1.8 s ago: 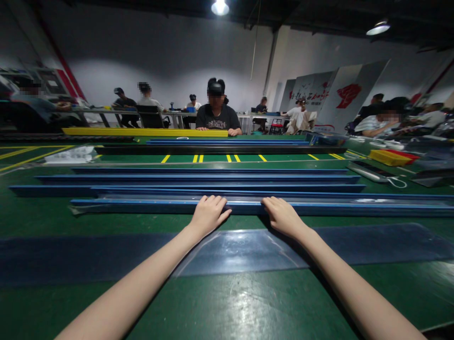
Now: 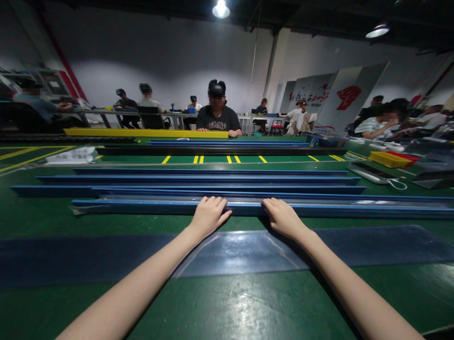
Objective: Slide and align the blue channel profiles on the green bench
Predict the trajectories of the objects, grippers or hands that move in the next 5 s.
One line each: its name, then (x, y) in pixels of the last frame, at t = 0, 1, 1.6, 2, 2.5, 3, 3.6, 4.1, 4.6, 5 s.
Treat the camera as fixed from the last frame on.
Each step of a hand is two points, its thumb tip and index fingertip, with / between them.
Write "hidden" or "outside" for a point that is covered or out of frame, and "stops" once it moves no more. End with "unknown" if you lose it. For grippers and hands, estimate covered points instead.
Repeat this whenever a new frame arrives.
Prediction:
right hand: (270, 212)/(263, 210) (270, 212)/(264, 210) (269, 211)/(264, 211) (270, 212)/(264, 210) (270, 212)/(264, 210) (270, 212)/(264, 211) (270, 212)/(264, 210) (258, 212)/(262, 210) (259, 208)/(266, 209) (267, 208)/(275, 211)

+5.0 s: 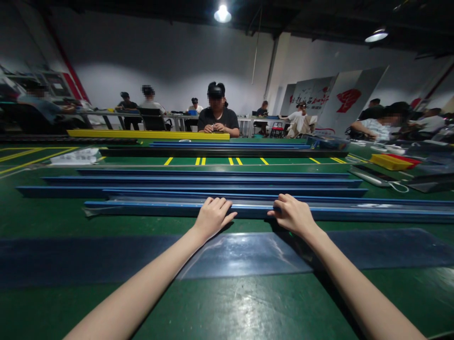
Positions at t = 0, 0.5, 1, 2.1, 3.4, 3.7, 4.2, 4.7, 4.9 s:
long blue channel profile: (271, 208) (277, 208) (278, 207) (288, 209) stops
right hand: (270, 210)/(278, 213) (273, 212)/(276, 209) (260, 210)/(267, 210) (267, 214)/(263, 209) stops

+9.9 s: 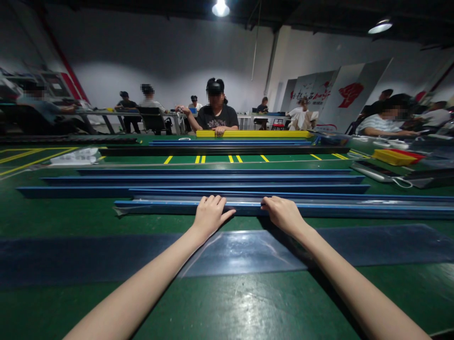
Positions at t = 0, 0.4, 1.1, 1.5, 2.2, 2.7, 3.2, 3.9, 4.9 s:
long blue channel profile: (288, 206) (298, 206) stops
right hand: (266, 206)/(264, 208) (282, 206)/(280, 207) (258, 213)/(259, 207) (259, 213)/(259, 207) (262, 207)/(264, 210) (262, 210)/(261, 210) stops

